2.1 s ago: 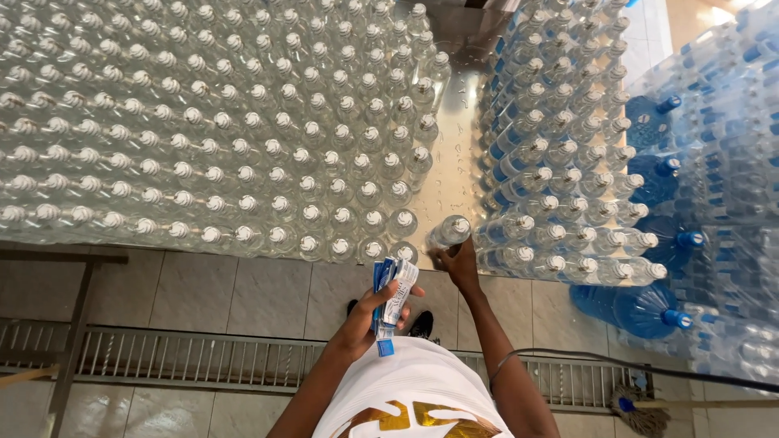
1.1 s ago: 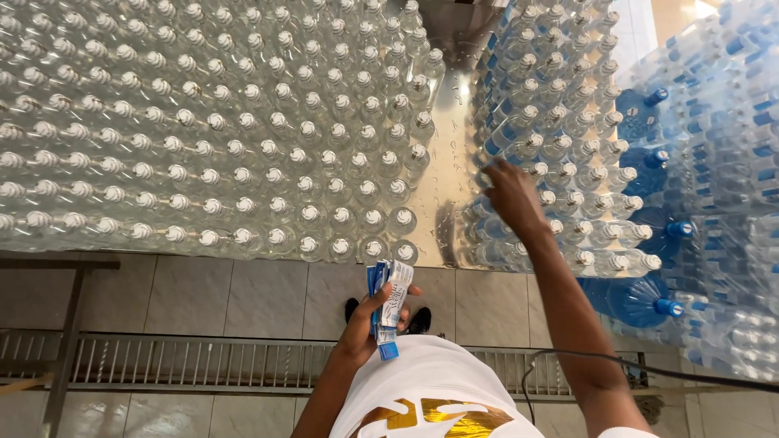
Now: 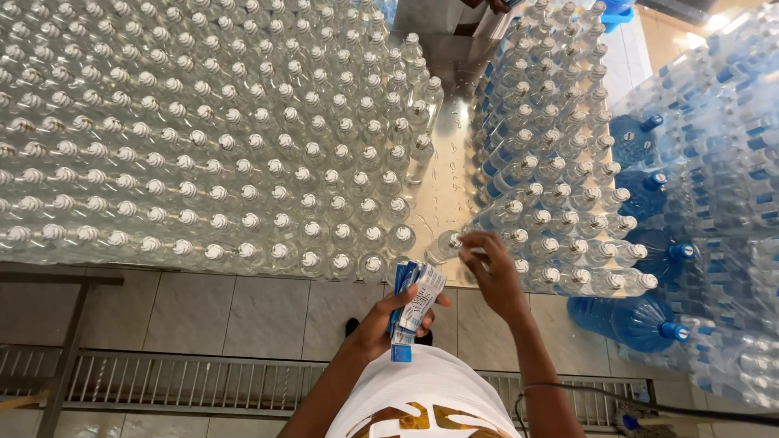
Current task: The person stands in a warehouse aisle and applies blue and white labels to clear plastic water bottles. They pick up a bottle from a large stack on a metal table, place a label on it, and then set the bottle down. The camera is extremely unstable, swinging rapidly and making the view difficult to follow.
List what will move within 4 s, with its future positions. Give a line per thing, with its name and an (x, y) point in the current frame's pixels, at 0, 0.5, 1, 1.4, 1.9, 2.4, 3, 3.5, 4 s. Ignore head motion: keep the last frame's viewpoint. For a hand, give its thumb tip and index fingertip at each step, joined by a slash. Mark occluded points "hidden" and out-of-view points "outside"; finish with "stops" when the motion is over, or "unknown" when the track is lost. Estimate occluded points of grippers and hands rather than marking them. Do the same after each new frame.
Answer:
stack of blue and white labels: (414, 304) (417, 315) (415, 314) (403, 304) (394, 304) (390, 308) (390, 311) (398, 310) (383, 315)
clear water bottle: (448, 246) (449, 246) (449, 246) (449, 246) (449, 246) (448, 247) (446, 247) (442, 245) (484, 197)
blue and white sleeve label: hidden hidden (432, 299) (451, 263) (450, 244) (443, 253) (437, 257) (437, 250) (477, 205)
left hand: (417, 290)/(441, 285) (426, 300)/(447, 296) (421, 300)/(441, 293) (407, 290)/(426, 286) (396, 288)/(414, 279) (394, 293)/(412, 285) (394, 288)/(419, 297) (402, 287)/(428, 296) (383, 299)/(403, 284)
right hand: (461, 259)/(460, 244) (439, 294)/(442, 275) (445, 289)/(455, 272) (467, 262)/(465, 251) (468, 257)/(468, 245) (441, 258)/(472, 223) (429, 264)/(457, 235) (444, 243)/(436, 231) (496, 188)/(489, 175)

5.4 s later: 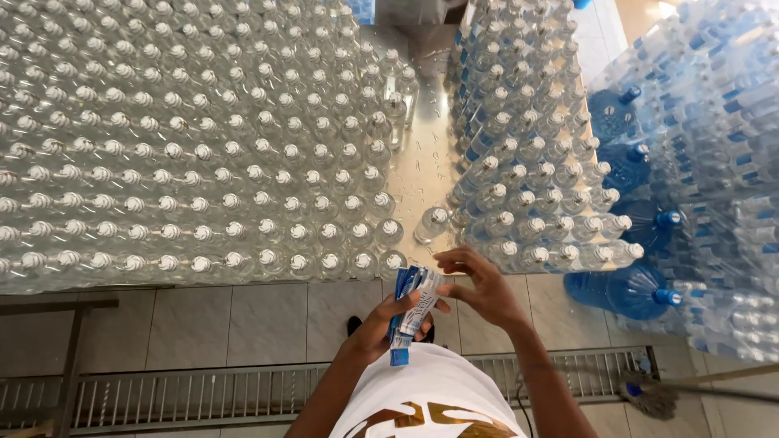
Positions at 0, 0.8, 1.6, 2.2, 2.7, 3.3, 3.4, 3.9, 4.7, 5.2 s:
stack of blue and white labels: (413, 308) (403, 305) (391, 290) (389, 292) (386, 291) (387, 297) (385, 297) (384, 298) (363, 296) (349, 301)
clear water bottle: (432, 224) (432, 224) (432, 224) (432, 224) (432, 224) (433, 222) (433, 221) (430, 225) (427, 221) (427, 177)
blue and white sleeve label: hidden (423, 284) (434, 209) (434, 209) (433, 214) (435, 219) (434, 219) (423, 235) (422, 206) (421, 185)
left hand: (418, 294)/(438, 290) (407, 290)/(430, 283) (392, 278)/(409, 266) (391, 278)/(408, 268) (386, 279)/(404, 269) (387, 284)/(403, 273) (386, 285)/(401, 274) (384, 286)/(399, 276) (363, 284)/(383, 273) (349, 288)/(369, 275)
right hand: (440, 285)/(439, 259) (441, 270)/(439, 261) (451, 205)/(452, 195) (454, 206)/(452, 193) (449, 226)/(452, 202) (426, 233)/(452, 193) (424, 235)/(451, 195) (417, 242)/(439, 214) (426, 235)/(440, 205) (435, 170)/(430, 159)

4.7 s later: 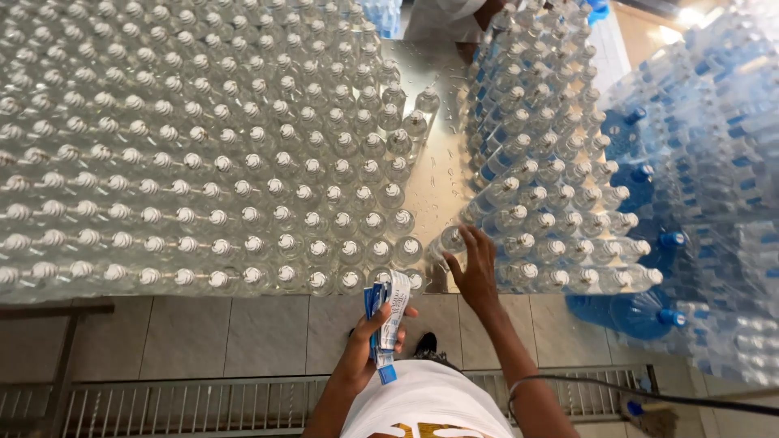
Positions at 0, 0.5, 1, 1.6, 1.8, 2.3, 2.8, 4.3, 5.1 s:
stack of blue and white labels: (386, 319) (372, 323) (397, 318) (400, 316) (398, 324) (397, 328) (425, 322) (401, 311) (401, 314)
clear water bottle: (448, 242) (447, 198) (474, 179) hidden hidden hidden hidden hidden hidden
clear water bottle: (413, 281) (413, 281) (413, 281) (418, 283) (441, 270) (445, 249) stops
blue and white sleeve label: (440, 225) (441, 205) (469, 188) hidden hidden hidden hidden hidden hidden
blue and white sleeve label: hidden hidden hidden hidden hidden hidden (446, 303) (448, 242) (433, 258)
left hand: (388, 308)/(406, 295) (373, 311)/(391, 297) (397, 307)/(408, 291) (400, 305)/(419, 297) (398, 310)/(420, 308) (404, 313)/(425, 308) (432, 306)/(449, 300) (407, 294)/(421, 291) (407, 293)/(426, 304)
right hand: (445, 256)/(462, 227) (456, 191)/(450, 179) (481, 177)/(469, 169) (411, 305)/(420, 269) (427, 281)/(450, 255) (444, 284)/(447, 267) (459, 291)/(464, 273) (457, 258)/(464, 242) (433, 264)/(453, 234)

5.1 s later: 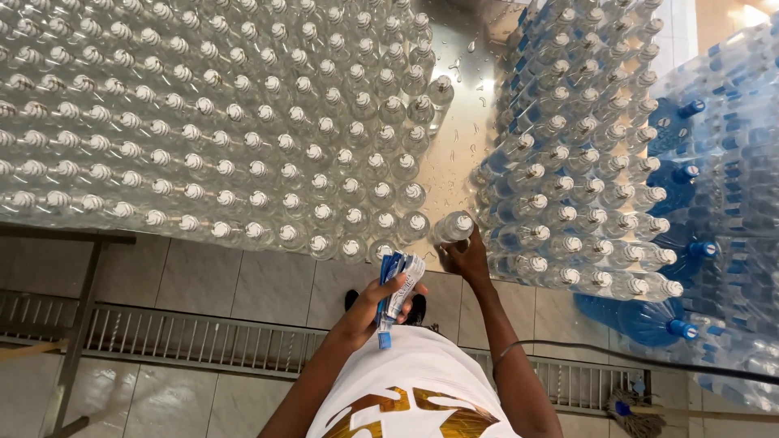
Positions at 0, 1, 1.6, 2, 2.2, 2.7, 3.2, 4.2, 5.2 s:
stack of blue and white labels: (397, 292) (396, 292) (375, 295) (350, 304) (349, 304) (275, 255) (370, 265) (405, 296) (389, 294)
clear water bottle: (452, 229) (452, 228) (456, 179) (500, 129) hidden hidden hidden hidden hidden
clear water bottle: (438, 95) (438, 95) (438, 95) (438, 95) (438, 95) (447, 136) (454, 219) stops
blue and white sleeve label: (442, 237) (441, 235) (451, 189) hidden hidden hidden hidden hidden hidden
blue and white sleeve label: hidden hidden hidden hidden hidden hidden hidden (422, 287) (465, 201)
left hand: (406, 273)/(424, 286) (403, 274)/(422, 287) (378, 281)/(397, 269) (351, 289)/(374, 284) (349, 286)/(368, 274) (250, 227)/(300, 205) (361, 242)/(394, 219) (415, 278)/(434, 277) (394, 274)/(414, 271)
right hand: (441, 244)/(466, 215) (441, 243)/(467, 214) (460, 164)/(463, 150) (513, 118)/(510, 105) (475, 108)/(471, 80) (447, 143)/(448, 115) (455, 231)/(460, 203) (435, 271)/(437, 248) (486, 193)/(483, 185)

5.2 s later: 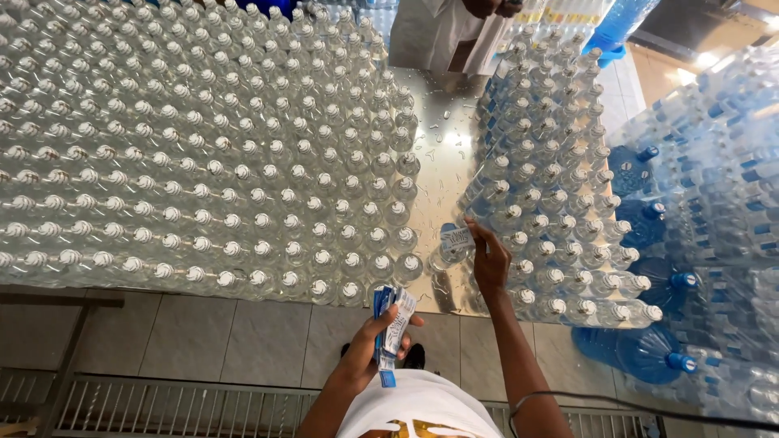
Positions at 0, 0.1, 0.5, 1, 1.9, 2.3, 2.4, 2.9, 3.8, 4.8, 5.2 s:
stack of blue and white labels: (392, 328) (392, 327) (393, 323) (391, 325) (384, 327) (385, 325) (382, 324) (353, 328) (339, 340) (332, 341) (341, 329)
clear water bottle: (448, 252) (448, 252) (445, 253) (447, 255) (446, 254) (448, 253) (447, 251) (442, 245) (484, 151) hidden hidden
blue and white sleeve label: (455, 240) (453, 239) (448, 249) (442, 259) (438, 263) (438, 259) (438, 258) (439, 252) (475, 162) hidden hidden
left hand: (396, 307)/(414, 306) (396, 306)/(414, 304) (397, 304)/(414, 304) (395, 307)/(412, 305) (388, 311)/(404, 311) (389, 306)/(405, 306) (387, 305)/(404, 305) (350, 307)/(368, 297) (334, 320)/(349, 308) (329, 318)/(349, 313) (339, 308)/(360, 305)
right hand: (473, 231)/(470, 224) (470, 234)/(467, 227) (456, 258)/(463, 247) (440, 263)/(470, 228) (434, 270)/(448, 256) (433, 269)/(450, 247) (434, 266)/(458, 237) (444, 235)/(445, 227) (497, 135)/(485, 131) (480, 193)/(471, 161) (460, 217)/(456, 215)

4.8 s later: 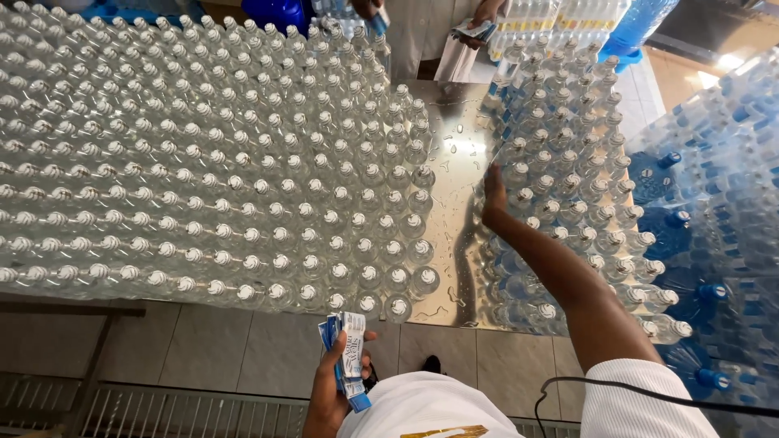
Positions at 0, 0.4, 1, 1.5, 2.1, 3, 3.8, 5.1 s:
stack of blue and white labels: (347, 355) (356, 343) (406, 327) (422, 337) (425, 341) (413, 341) (420, 339) (437, 294)
clear water bottle: (425, 280) (425, 280) (448, 278) (458, 277) stops
blue and white sleeve label: hidden hidden hidden hidden (439, 330) (459, 277) (474, 278) (463, 284)
left hand: (344, 332)/(364, 326) (354, 322)/(375, 319) (404, 307)/(426, 306) (428, 318)/(445, 324) (431, 320)/(451, 324) (421, 314)/(445, 327) (426, 311)/(450, 326) (442, 273)/(451, 286)
right hand: (494, 204)/(485, 172) (474, 228)/(470, 226) (433, 291)/(454, 267) (443, 320)/(443, 293) (454, 322)/(457, 307) (477, 260)/(478, 255) (482, 264)/(479, 255) (479, 276)/(473, 263)

